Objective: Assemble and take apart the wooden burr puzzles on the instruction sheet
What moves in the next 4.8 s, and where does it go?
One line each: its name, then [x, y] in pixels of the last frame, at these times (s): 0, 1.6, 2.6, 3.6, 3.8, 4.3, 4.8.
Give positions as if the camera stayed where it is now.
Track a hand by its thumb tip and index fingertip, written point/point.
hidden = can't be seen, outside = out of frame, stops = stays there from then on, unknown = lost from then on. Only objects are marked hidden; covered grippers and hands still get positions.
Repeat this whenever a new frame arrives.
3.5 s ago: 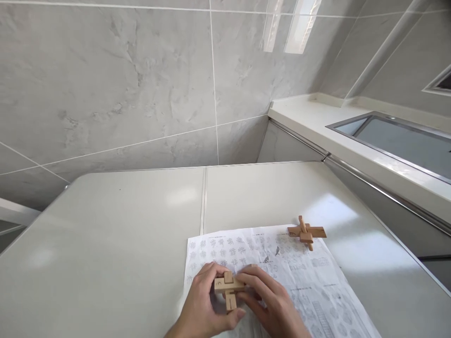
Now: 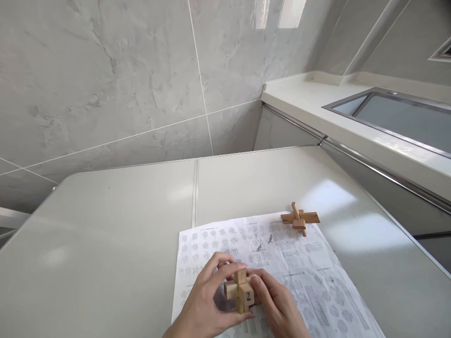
light wooden notched block marked 2: [247, 296] [318, 250] stops
light wooden notched block marked 1: [241, 290] [319, 243] stops
light wooden notched block marked 3: [236, 291] [323, 248] stops
left hand: [252, 319]/[248, 269] [172, 209]/[152, 221] [178, 211]/[163, 220] [186, 213]/[175, 222] stops

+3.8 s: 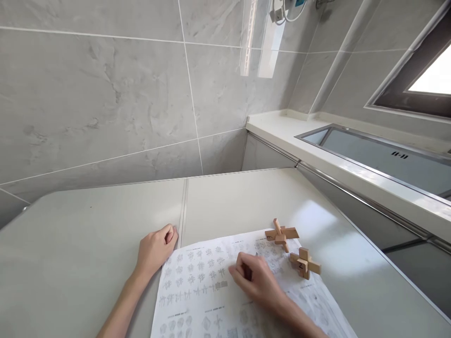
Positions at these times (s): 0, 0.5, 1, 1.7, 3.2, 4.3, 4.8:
brown flat notched slat marked 1: [280, 238] [280, 238] [280, 239] [258, 260] [217, 258] [235, 262] [236, 266]
brown flat notched slat marked 3: [282, 234] [282, 234] [284, 234] [257, 264] [222, 266] [228, 269] [227, 276]
brown flat slotted slat marked 2: [280, 234] [280, 234] [280, 234] [254, 270] [222, 269] [231, 268] [232, 275]
left hand: [174, 233]/[163, 243] [174, 233]/[163, 243] [173, 233]/[163, 242] [218, 263]/[211, 258] [231, 279]/[227, 246] [252, 297]/[230, 246] [251, 305]/[236, 246]
right hand: [233, 267]/[247, 277] [274, 229]/[270, 244] [279, 230]/[277, 242] [245, 292]/[243, 286] [249, 252]/[248, 276] [240, 257]/[248, 291] [243, 265]/[250, 299]

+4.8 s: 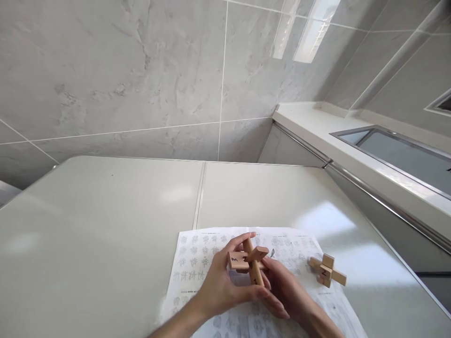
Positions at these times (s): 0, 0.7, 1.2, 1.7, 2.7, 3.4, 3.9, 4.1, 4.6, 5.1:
brown flat notched slat marked 1: [257, 254] [258, 244] [259, 246] [261, 248] [263, 253] [232, 249] [217, 232] [221, 238] [215, 236] [214, 233]
brown flat notched slat marked 3: [247, 262] [252, 246] [251, 245] [251, 246] [256, 238] [265, 229] [262, 229] [262, 229] [259, 233] [248, 247]
brown flat slotted slat marked 2: [253, 263] [253, 252] [254, 254] [258, 254] [260, 245] [268, 234] [265, 236] [265, 236] [262, 239] [251, 253]
left hand: [273, 297]/[257, 235] [254, 260]/[255, 250] [251, 259]/[251, 253] [255, 257]/[251, 255] [254, 256]/[253, 258] [228, 228]/[227, 231] [218, 226]/[213, 230] [226, 235]/[220, 233] [212, 236]/[216, 237] [231, 240]/[231, 237]
right hand: [262, 254]/[265, 288] [265, 251]/[263, 283] [264, 254]/[264, 281] [266, 254]/[267, 280] [268, 250]/[268, 274] [273, 240]/[277, 258] [272, 241]/[273, 261] [271, 240]/[273, 260] [269, 242]/[271, 264] [261, 254]/[262, 288]

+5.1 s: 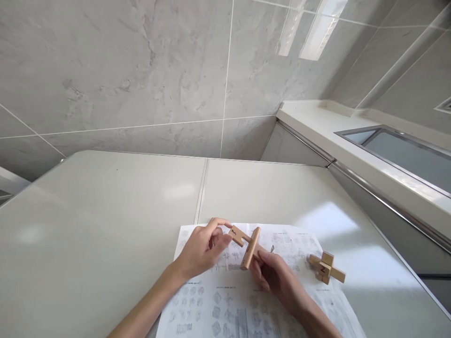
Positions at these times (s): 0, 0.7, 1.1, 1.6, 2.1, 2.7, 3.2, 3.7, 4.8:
brown flat notched slat marked 3: [247, 241] [244, 253] [245, 252] [245, 252] [246, 253] [246, 253] [247, 252] [247, 252] [245, 247]
brown flat slotted slat marked 2: [251, 248] [246, 258] [247, 260] [250, 262] [252, 264] [256, 265] [259, 267] [262, 267] [262, 258]
left hand: [231, 234]/[231, 232] [233, 235]/[236, 241] [233, 234]/[236, 240] [232, 234]/[235, 240] [233, 236]/[236, 241] [233, 236]/[236, 241] [234, 238]/[237, 243] [234, 237]/[238, 241] [233, 232]/[236, 236]
right hand: [260, 248]/[260, 282] [261, 264]/[244, 247] [260, 271]/[245, 249] [260, 269]/[248, 255] [261, 268]/[252, 259] [260, 268]/[253, 261] [262, 267]/[255, 262] [262, 262]/[259, 262] [261, 255]/[251, 252]

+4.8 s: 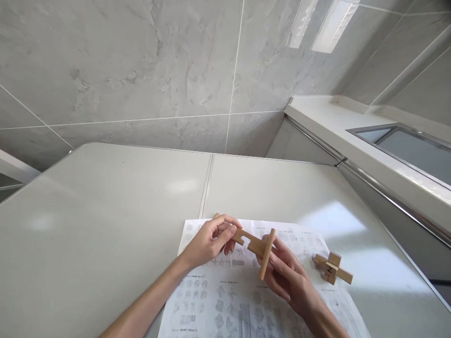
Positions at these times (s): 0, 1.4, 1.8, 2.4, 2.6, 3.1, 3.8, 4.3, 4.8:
brown flat notched slat marked 1: [216, 216] [216, 216] [216, 216] [216, 216] [216, 216] hidden hidden hidden [193, 225]
brown flat notched slat marked 3: [249, 242] [248, 239] [242, 225] [246, 243] [245, 240] [245, 247] [236, 234] hidden hidden
brown flat slotted slat marked 2: [268, 254] [279, 254] [262, 252] [266, 249] [263, 252] [256, 250] [244, 238] [233, 226] hidden
left hand: [239, 226]/[241, 231] [236, 224]/[239, 229] [234, 222]/[235, 224] [242, 249]/[244, 246] [243, 251]/[245, 249] [235, 231]/[237, 221] [242, 241]/[246, 226] [233, 234]/[242, 226] [217, 227]/[228, 217]
right hand: [267, 251]/[256, 247] [272, 245]/[273, 252] [262, 246]/[262, 230] [266, 242]/[269, 232] [263, 244]/[266, 235] [258, 246]/[260, 238] [253, 254]/[248, 247] [255, 256]/[245, 242] [255, 254]/[246, 246]

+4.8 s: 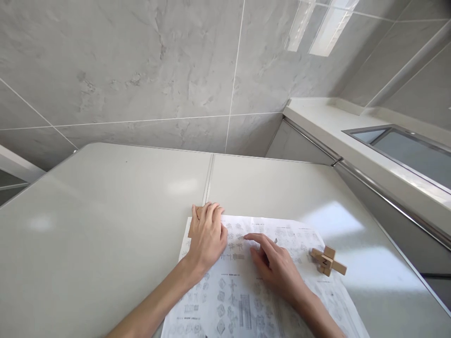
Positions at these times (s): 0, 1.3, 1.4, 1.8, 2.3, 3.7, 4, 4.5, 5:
light wooden notched block marked 2: [326, 264] [272, 249] [259, 247] [241, 232] [250, 239] [259, 229] [259, 227] [257, 228] [258, 230]
light wooden notched block marked 1: [328, 257] [269, 239] [255, 238] [245, 236] [252, 250] [242, 241] [239, 239] hidden hidden
light wooden notched block marked 3: [330, 263] [265, 244] [250, 243] [244, 236] [252, 246] [253, 229] [253, 227] [251, 228] [251, 231]
left hand: [219, 223]/[229, 213] [267, 260]/[260, 234] [267, 258]/[261, 235] [256, 244]/[242, 215] [264, 265]/[260, 230] [245, 246]/[250, 220] [248, 243]/[248, 216] [248, 237]/[250, 230] [249, 237]/[251, 237]
right hand: [255, 249]/[246, 241] [279, 242]/[272, 241] [264, 240]/[259, 238] [253, 239]/[250, 250] [254, 264]/[249, 271] [260, 236]/[254, 234] [261, 234]/[254, 232] [259, 236]/[252, 233] [259, 239]/[252, 240]

